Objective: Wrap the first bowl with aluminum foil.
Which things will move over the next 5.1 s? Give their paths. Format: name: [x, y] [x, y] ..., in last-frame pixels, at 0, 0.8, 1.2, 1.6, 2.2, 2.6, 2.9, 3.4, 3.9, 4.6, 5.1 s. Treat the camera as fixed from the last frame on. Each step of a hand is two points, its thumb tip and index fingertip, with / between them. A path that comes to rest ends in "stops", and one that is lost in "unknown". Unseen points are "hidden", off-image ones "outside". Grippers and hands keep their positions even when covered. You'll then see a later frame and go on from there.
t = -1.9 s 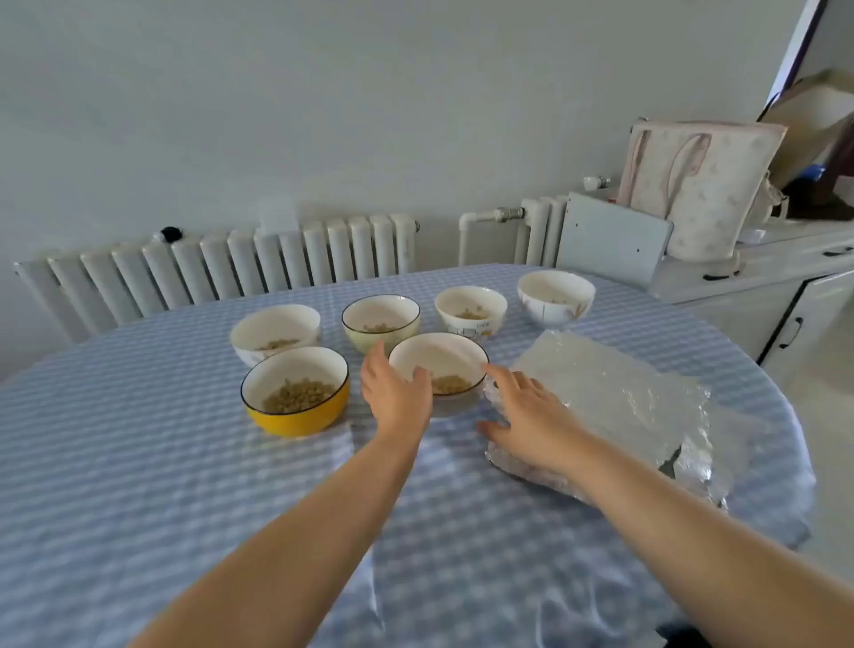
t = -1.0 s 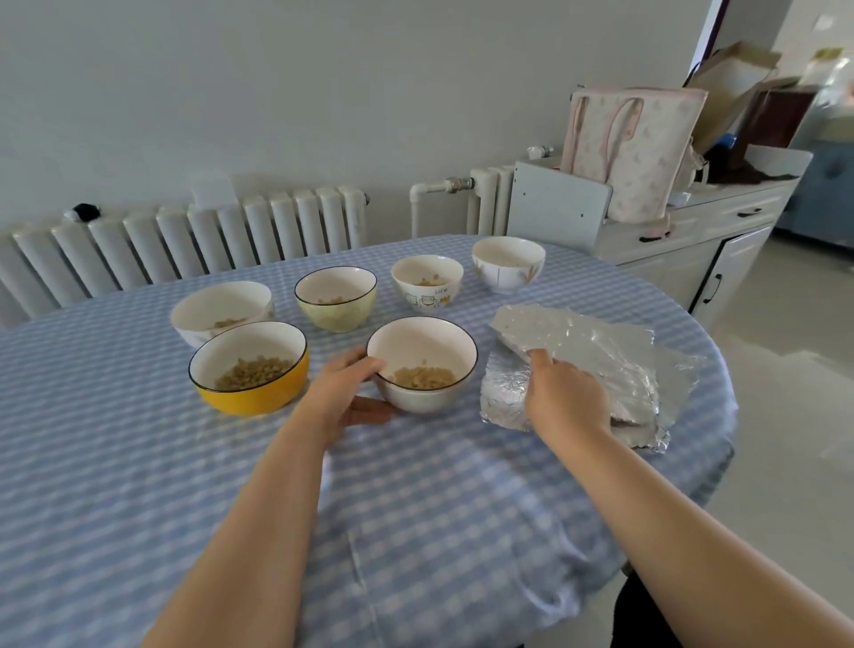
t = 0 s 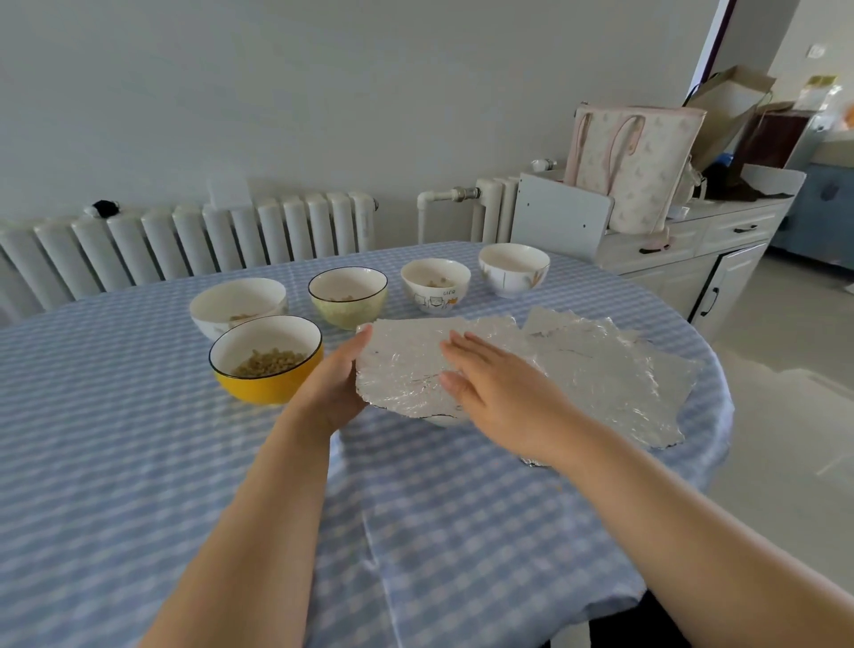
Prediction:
white bowl with dark rim: [442, 418] hidden hidden hidden [456, 368] [457, 371] [457, 373] [426, 390] [427, 388] [437, 395] [443, 397]
aluminum foil sheet: [440, 367] [447, 373] [452, 371] [448, 377] [453, 369] [455, 363] [455, 363] [425, 378] [427, 379] [441, 387] [447, 390]
left hand: [375, 326]/[405, 337] [439, 360]/[436, 329] [445, 367]/[444, 327] [447, 368]/[448, 324] [459, 372]/[441, 340] [453, 411]/[420, 329] [451, 429]/[397, 327] [425, 445]/[364, 338] [398, 350]/[378, 314] [449, 373]/[440, 346] [449, 374]/[441, 344]
right hand: [439, 371]/[438, 330] [454, 348]/[449, 319] [453, 348]/[450, 315] [444, 347]/[436, 317] [450, 373]/[454, 320] [460, 415]/[476, 322] [458, 413]/[481, 322] [432, 442]/[456, 329] [460, 410]/[476, 312] [454, 366]/[463, 340] [482, 361]/[470, 371]

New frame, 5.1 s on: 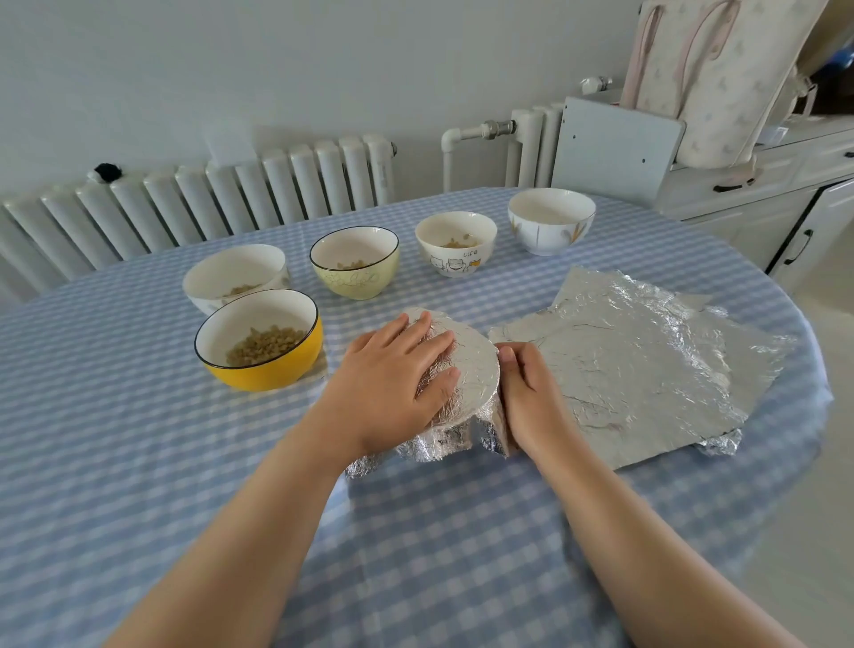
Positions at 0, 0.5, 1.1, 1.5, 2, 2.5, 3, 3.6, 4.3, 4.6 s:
white bowl with dark rim: [454, 389] [457, 388] [459, 390] [450, 392] [442, 391] [437, 387] [437, 386] [435, 388] [423, 390] [421, 391]
aluminum foil sheet: [459, 381] [461, 381] [463, 382] [454, 379] [444, 383] [441, 380] [442, 379] [441, 381] [423, 383] [420, 384]
left hand: [456, 369]/[452, 325] [454, 373]/[453, 325] [459, 375]/[453, 325] [462, 379]/[444, 325] [435, 359]/[422, 318] [436, 355]/[407, 313] [435, 355]/[402, 308] [436, 355]/[396, 312] [432, 437]/[368, 329] [435, 435]/[369, 333]
right hand: [502, 344]/[488, 355] [484, 358]/[482, 357] [519, 328]/[508, 334] [476, 377]/[486, 366] [501, 379]/[482, 373] [492, 371]/[477, 357] [492, 374]/[482, 359] [481, 360]/[476, 408] [472, 344]/[485, 396] [472, 368]/[478, 360]

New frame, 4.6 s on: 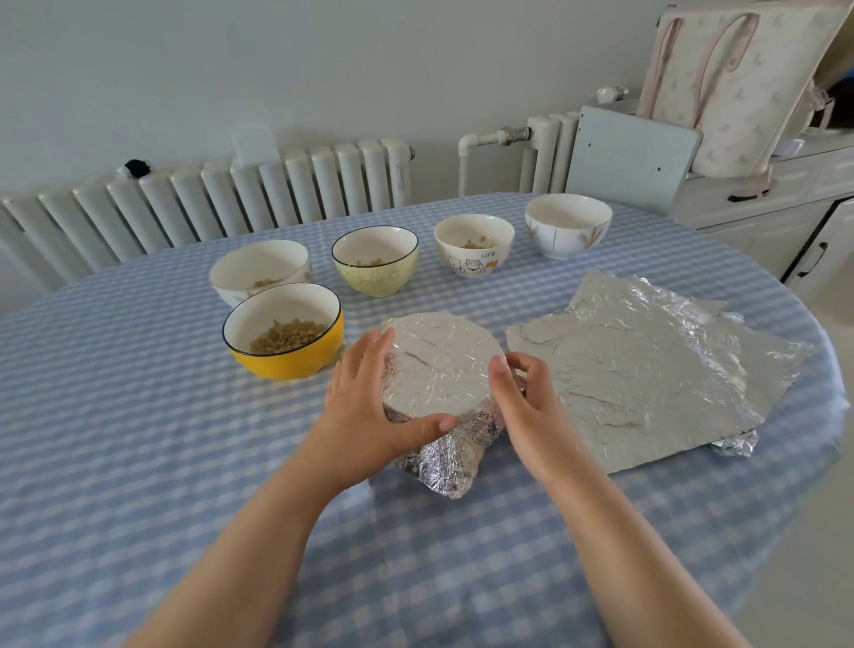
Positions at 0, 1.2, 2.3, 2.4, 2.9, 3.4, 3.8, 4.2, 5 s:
white bowl with dark rim: [442, 382] [453, 387] [455, 387] [455, 386] [454, 391] stops
aluminum foil sheet: [442, 375] [457, 383] stops
left hand: [458, 421]/[392, 325] [496, 397]/[495, 322] [502, 402]/[496, 324] [502, 401]/[496, 323] [505, 399]/[492, 321] [493, 386]/[447, 322] [494, 403]/[444, 322] stops
right hand: [494, 360]/[497, 355] [498, 364]/[496, 368] [503, 393]/[500, 370] [516, 399]/[508, 373] [483, 372]/[488, 383] [483, 356]/[481, 367] [486, 358]/[484, 349] [503, 372]/[487, 356] [502, 366]/[491, 377]

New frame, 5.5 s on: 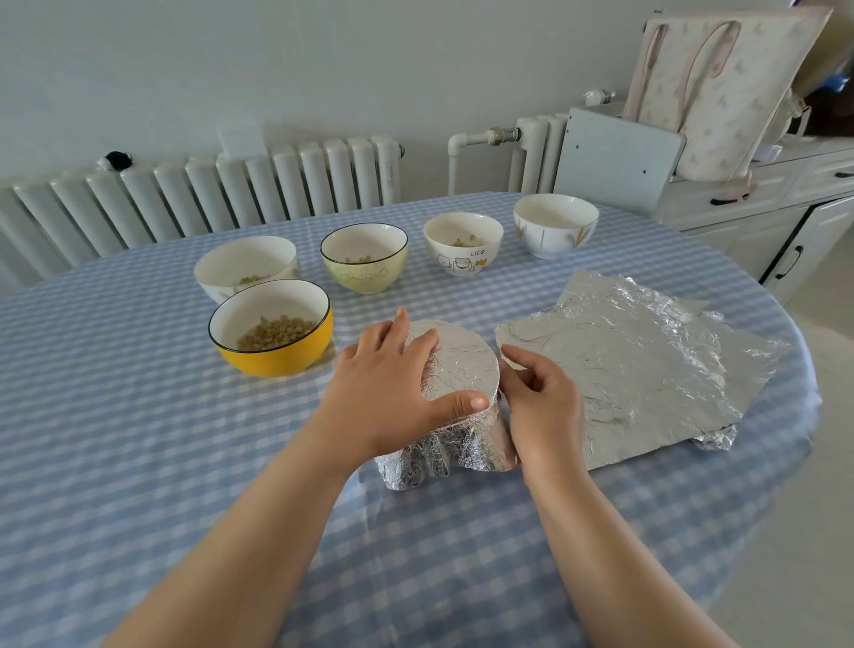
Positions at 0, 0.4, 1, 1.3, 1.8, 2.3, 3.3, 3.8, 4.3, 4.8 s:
white bowl with dark rim: [443, 390] [441, 390] [436, 394] [433, 395] [432, 394] [432, 395] [432, 394] [430, 394] [426, 389] [427, 382]
aluminum foil sheet: [448, 381] [446, 379] [439, 381] [435, 382] [432, 383] [431, 384] [433, 383] [431, 383] [426, 378] [427, 373]
left hand: [486, 397]/[437, 324] [483, 392]/[435, 324] [448, 382]/[403, 322] [444, 387]/[406, 325] [454, 423]/[391, 333] [451, 416]/[394, 336] [456, 412]/[402, 332] [455, 414]/[396, 336] [466, 424]/[394, 342] [447, 412]/[372, 334]
right hand: [499, 358]/[501, 345] [493, 355]/[489, 388] [481, 377]/[491, 372] [485, 378]/[488, 378] [484, 387]/[484, 377] [491, 384]/[483, 379] [497, 375]/[497, 358] [490, 361]/[488, 411] [483, 347]/[478, 386] [477, 331]/[471, 356]

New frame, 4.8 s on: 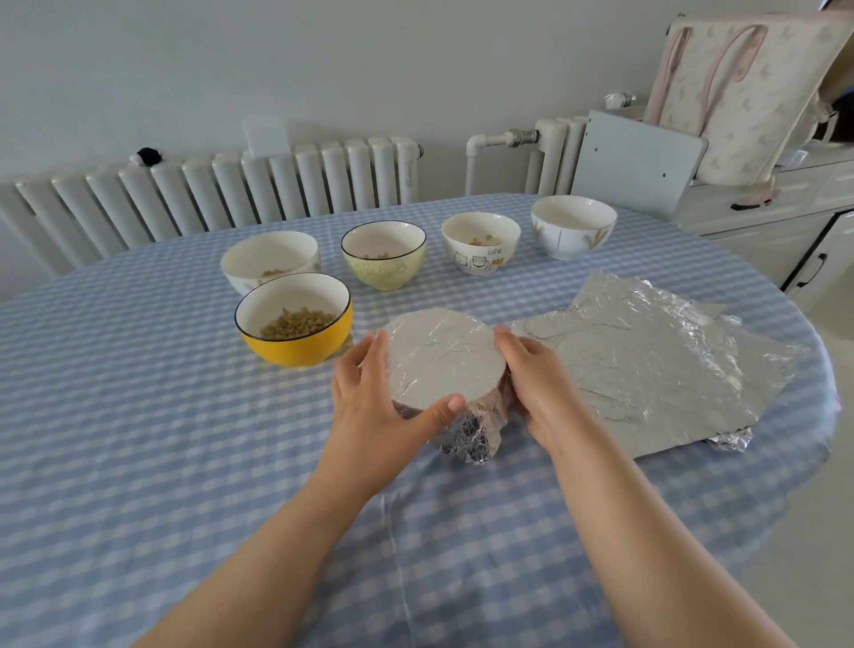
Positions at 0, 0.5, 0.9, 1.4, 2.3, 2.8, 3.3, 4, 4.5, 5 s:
left hand: [464, 402]/[391, 327] [466, 409]/[377, 323] [470, 410]/[390, 326] [470, 405]/[379, 322] [469, 412]/[374, 321] [393, 356]/[382, 336] [415, 359]/[392, 316] [482, 414]/[393, 329] [471, 414]/[397, 323] [482, 409]/[395, 322]
right hand: [493, 327]/[486, 352] [502, 339]/[499, 354] [493, 366]/[488, 359] [507, 363]/[501, 378] [521, 383]/[512, 372] [507, 368]/[502, 369] [511, 370]/[499, 381] [515, 351]/[502, 362] [510, 347]/[503, 354] [521, 369]/[512, 352]

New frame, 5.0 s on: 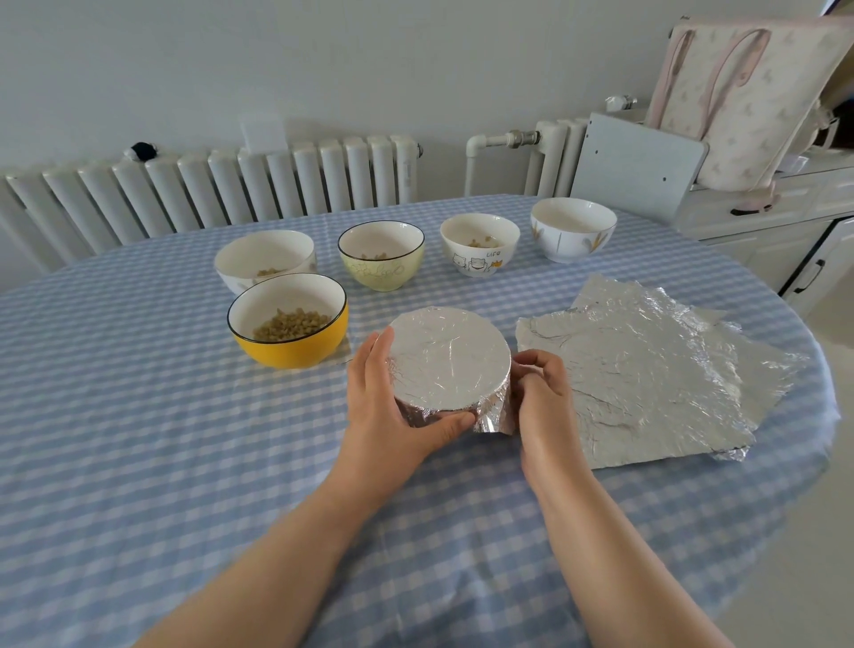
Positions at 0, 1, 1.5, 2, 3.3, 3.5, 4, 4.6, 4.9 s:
left hand: [479, 417]/[392, 326] [464, 406]/[402, 329] [471, 402]/[399, 326] [468, 404]/[399, 326] [405, 358]/[389, 341] [400, 364]/[393, 341] [466, 384]/[439, 308] [475, 424]/[418, 325] [478, 424]/[416, 322]
right hand: [519, 375]/[511, 357] [516, 372]/[508, 378] [516, 364]/[510, 367] [510, 368]/[509, 350] [498, 350]/[490, 367] [519, 339]/[496, 382] [480, 381]/[505, 341] [508, 376]/[514, 358] [517, 370]/[513, 363]

